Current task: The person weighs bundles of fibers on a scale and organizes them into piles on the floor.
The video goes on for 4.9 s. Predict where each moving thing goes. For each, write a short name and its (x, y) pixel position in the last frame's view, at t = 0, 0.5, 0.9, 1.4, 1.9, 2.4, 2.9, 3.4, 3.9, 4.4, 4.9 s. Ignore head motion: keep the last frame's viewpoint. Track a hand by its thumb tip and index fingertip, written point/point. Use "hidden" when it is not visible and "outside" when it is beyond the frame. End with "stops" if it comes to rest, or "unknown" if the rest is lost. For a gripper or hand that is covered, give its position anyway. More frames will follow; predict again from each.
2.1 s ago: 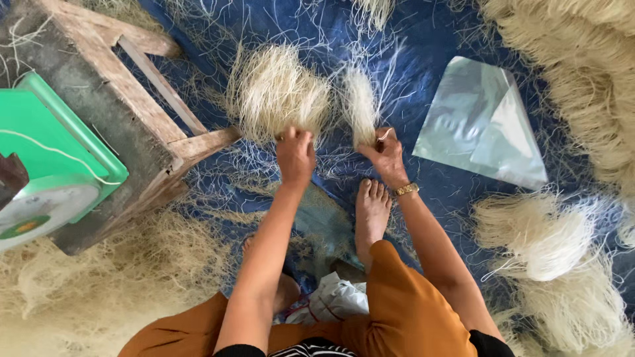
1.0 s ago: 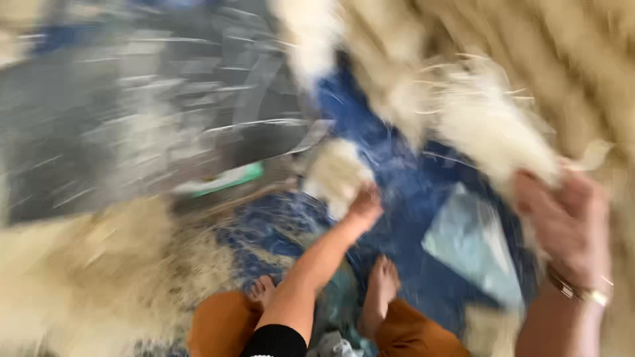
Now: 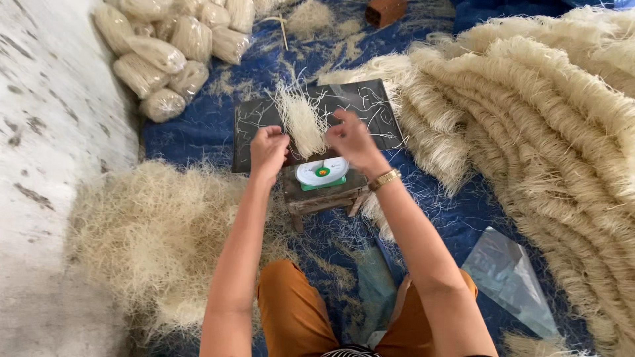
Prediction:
small bunch of long pale fibers: (302, 121) (309, 118) (319, 118) (316, 113) (301, 102) (311, 108) (314, 114) (321, 109) (323, 113) stops
left hand: (289, 139)/(281, 132) (293, 125)/(274, 121) (275, 130)/(262, 125) (277, 110)/(270, 123) (310, 118)/(298, 117) (273, 122)/(262, 125) (294, 113)/(266, 104) (327, 117)/(311, 102) (312, 122)/(299, 110) (294, 111)/(272, 110) (312, 90)/(289, 92)
right hand: (310, 152)/(326, 125) (338, 136)/(346, 113) (363, 116)/(371, 105) (346, 123)/(350, 120) (301, 134)/(318, 102) (355, 118)/(369, 102) (335, 112)/(343, 102) (327, 121)/(334, 101) (336, 125)/(338, 113) (364, 156)/(370, 144) (377, 153)/(379, 144)

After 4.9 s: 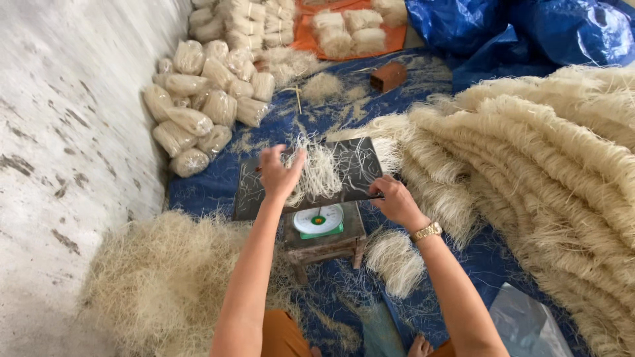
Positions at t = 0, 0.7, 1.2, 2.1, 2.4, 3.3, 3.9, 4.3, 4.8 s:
left hand: (304, 149)/(287, 151) (288, 167)/(268, 164) (262, 180)/(245, 177) (293, 290)/(283, 287) (291, 287)/(282, 284) (371, 289)/(361, 272) (387, 278)/(384, 261) (378, 278)/(384, 277) (390, 305)/(402, 295)
right hand: (370, 204)/(372, 195) (337, 185)/(338, 187) (377, 213)/(378, 204) (407, 334)/(397, 310) (405, 325)/(393, 302) (388, 280)/(386, 272) (392, 268)/(394, 252) (393, 292)/(382, 276) (401, 293)/(410, 275)

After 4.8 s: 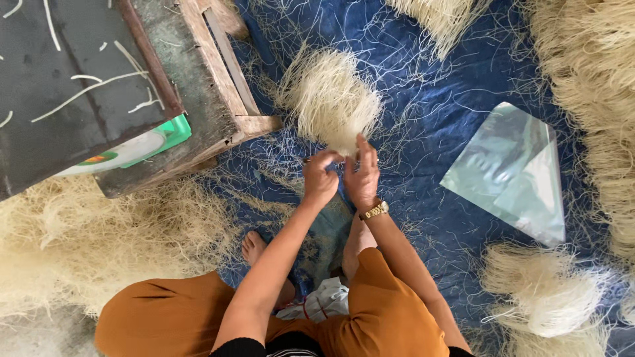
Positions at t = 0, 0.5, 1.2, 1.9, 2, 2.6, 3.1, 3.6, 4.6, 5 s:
thin tuft of pale fibers: hidden (373, 128) (433, 62) outside outside stops
left hand: (332, 173)/(348, 159) (332, 117)/(347, 103) (326, 175)/(330, 173) outside outside (286, 328)/(312, 285) (290, 303)/(302, 263) (281, 305)/(292, 262) (299, 291)/(304, 282) (303, 295)/(307, 261)
right hand: (346, 156)/(358, 131) (374, 143)/(381, 124) (438, 137)/(462, 108) outside outside (367, 50)/(348, 43) (360, 55)/(350, 55) (342, 52)/(345, 61) outside outside

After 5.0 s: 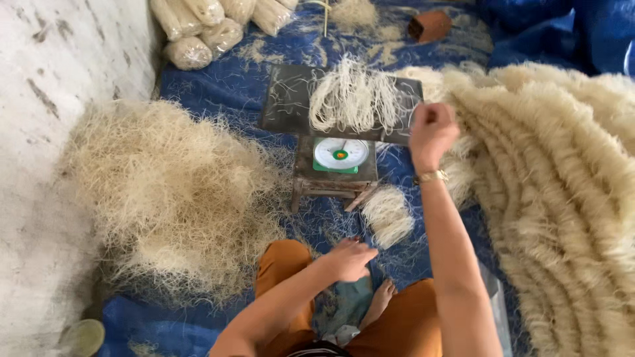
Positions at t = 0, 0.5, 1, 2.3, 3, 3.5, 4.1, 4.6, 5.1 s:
few loose fiber strands: (422, 97) (458, 60) hidden hidden hidden hidden hidden hidden hidden
tangled clump of pale fibers: hidden hidden hidden (145, 125) (147, 116) (176, 34) outside (352, 76) (359, 75)
left hand: (371, 280)/(381, 258) (258, 239)/(258, 225) (172, 234)/(160, 228) (182, 198)/(111, 164) (159, 168)/(140, 147) (189, 181)/(167, 168) (279, 107)/(271, 98) (313, 123)/(303, 120) (343, 87)/(328, 40)
right hand: (425, 104)/(422, 109) (453, 96)/(449, 98) (430, 129)/(434, 136) (162, 135)/(157, 114) (171, 115)/(147, 129) (208, 59)/(186, 60) (428, 27)/outside (377, 95)/(367, 61) (376, 82)/(378, 67)

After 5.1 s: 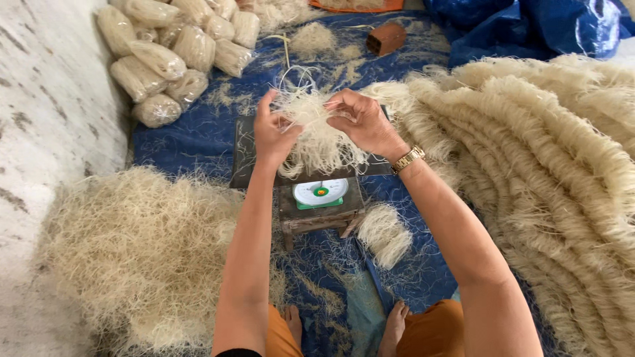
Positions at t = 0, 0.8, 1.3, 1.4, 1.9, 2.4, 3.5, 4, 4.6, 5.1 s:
tangled clump of pale fibers: (311, 119) (318, 130) stops
small wisp of tangled fibers: hidden hidden hidden hidden hidden hidden outside (228, 74) (273, 112) (296, 110)
left hand: (298, 131)/(274, 91) (283, 152)/(264, 113) (239, 166)/(223, 145) (228, 157)/(214, 142) (159, 261)/(117, 280) (226, 244)/(243, 209) outside (230, 73)/(200, 66) (280, 135)/(271, 128) (304, 129)/(292, 109)
right hand: (329, 123)/(327, 109) (345, 152)/(343, 103) (399, 151)/(413, 115) (407, 144)/(418, 118) (387, 257)/(381, 248) (356, 284)/(350, 274) (341, 267)/(336, 259) (335, 135)/(366, 86) (356, 135)/(353, 138) (355, 138)/(354, 139)

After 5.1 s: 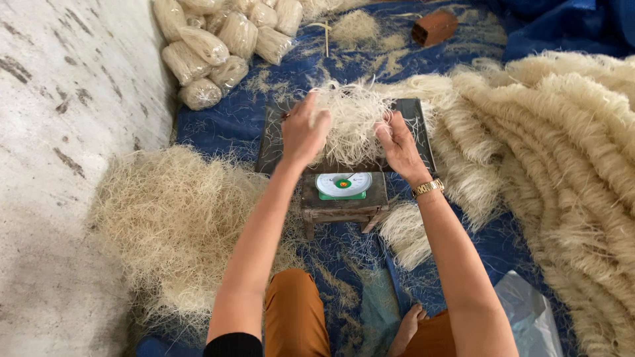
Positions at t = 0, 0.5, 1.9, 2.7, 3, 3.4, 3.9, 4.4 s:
thin tuft of pale fibers: hidden hidden hidden hidden hidden (422, 236) (432, 225) (466, 246)
left hand: (328, 118)/(318, 97) (298, 128)/(295, 111) (258, 152)/(255, 133) (389, 253)/(379, 236) (402, 266)/(410, 249) (409, 231)/(395, 221) (424, 251)/(426, 241) (402, 245)/(411, 242)
right hand: (380, 131)/(379, 131) (374, 125)/(380, 112) (424, 192)/(431, 177) (396, 244)/(404, 228) (402, 239)/(416, 233) (421, 241)/(427, 232) (435, 236)/(440, 225) (450, 262)/(460, 250)

